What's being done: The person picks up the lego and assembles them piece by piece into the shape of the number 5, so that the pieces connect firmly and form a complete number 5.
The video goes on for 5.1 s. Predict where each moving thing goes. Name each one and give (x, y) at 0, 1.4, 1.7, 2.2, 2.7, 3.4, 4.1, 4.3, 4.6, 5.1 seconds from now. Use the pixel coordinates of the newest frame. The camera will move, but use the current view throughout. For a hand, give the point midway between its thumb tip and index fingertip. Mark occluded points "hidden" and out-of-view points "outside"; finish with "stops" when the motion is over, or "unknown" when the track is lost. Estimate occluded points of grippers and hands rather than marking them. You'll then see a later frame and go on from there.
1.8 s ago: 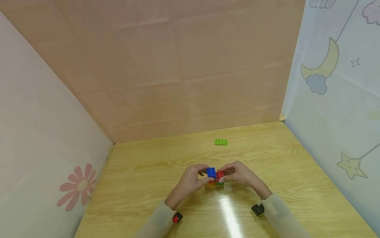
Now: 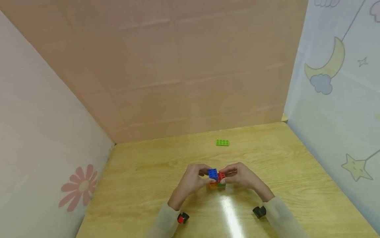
right hand: (223, 179) (224, 179) (224, 179) (224, 180) (224, 180) (223, 181) (230, 162) (231, 156) (232, 148) (231, 141)

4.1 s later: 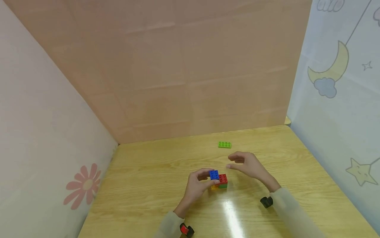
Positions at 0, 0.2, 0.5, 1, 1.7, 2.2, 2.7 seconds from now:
right hand: (231, 164) (233, 158) (233, 150) (233, 143) (232, 143) stops

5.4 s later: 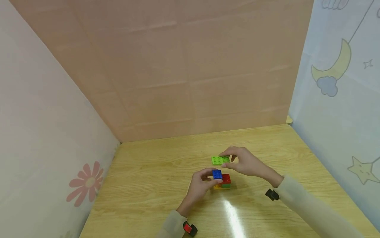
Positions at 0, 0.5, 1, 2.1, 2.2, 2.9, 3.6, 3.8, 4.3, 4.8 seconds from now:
lime green lego plate: (221, 160) (222, 170) (223, 172) stops
right hand: (224, 163) (226, 174) (225, 176) (226, 177) (226, 177) (227, 176) (223, 175) stops

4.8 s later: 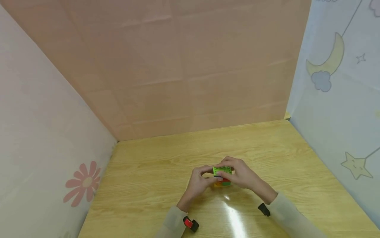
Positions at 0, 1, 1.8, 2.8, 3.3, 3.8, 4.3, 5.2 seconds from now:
blue lego brick: hidden hidden (217, 176) (212, 171) (205, 164) (199, 160) (197, 157) (197, 156)
red, green and yellow lego stack: (223, 183) (223, 183) (223, 182) (217, 181) (211, 176) (205, 173) (203, 169) (203, 167)
lime green lego plate: (223, 171) (222, 171) (222, 170) (217, 163) (209, 157) (203, 154) (200, 151) (200, 150)
left hand: (225, 176) (225, 176) (225, 176) (215, 169) (206, 164) (200, 160) (198, 157) (199, 157)
right hand: (219, 173) (219, 174) (229, 179) (226, 178) (219, 173) (213, 170) (211, 166) (211, 164)

